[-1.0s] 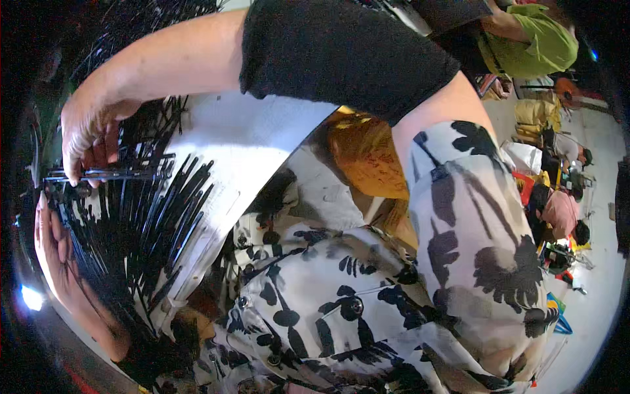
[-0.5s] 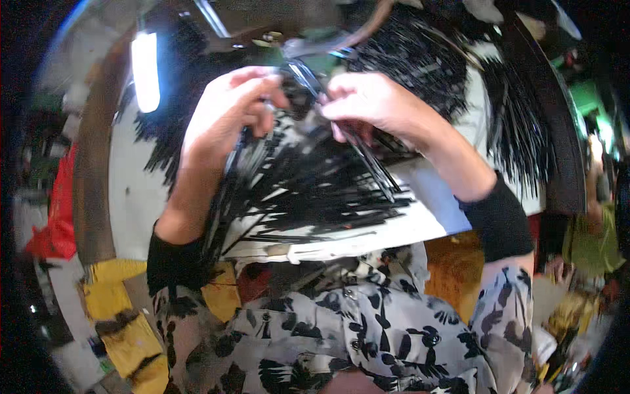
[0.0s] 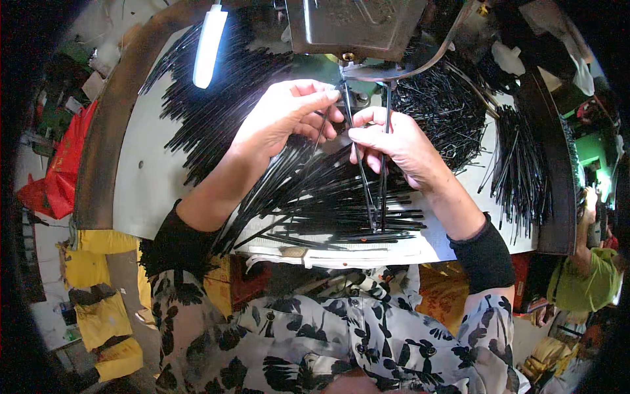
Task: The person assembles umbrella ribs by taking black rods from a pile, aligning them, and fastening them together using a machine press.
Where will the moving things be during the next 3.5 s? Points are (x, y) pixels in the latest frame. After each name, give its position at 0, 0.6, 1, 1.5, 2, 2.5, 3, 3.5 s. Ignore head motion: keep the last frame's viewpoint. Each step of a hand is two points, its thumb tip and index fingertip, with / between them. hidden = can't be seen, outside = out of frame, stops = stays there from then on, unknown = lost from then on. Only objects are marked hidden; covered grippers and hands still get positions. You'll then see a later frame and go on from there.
black folding umbrella rib assembly: (368, 163) (362, 156) (361, 156) (359, 157) (355, 148) (394, 144) hidden hidden
thin black rod: (315, 156) (310, 158) (307, 171) (294, 175) (292, 168) hidden hidden hidden
left hand: (337, 94)/(336, 101) (332, 89)/(329, 100) (329, 91)/(329, 104) (329, 89)/(324, 107) (323, 83)/(319, 100) (329, 87)/(327, 102) (333, 94)/(332, 107) (334, 97)/(332, 107)
right hand: (354, 133)/(351, 133) (349, 120)/(345, 120) (347, 118)/(342, 118) (345, 114)/(341, 117) (338, 105)/(335, 107) (376, 113)/(370, 130) (513, 134)/(524, 119) (508, 149)/(511, 128)

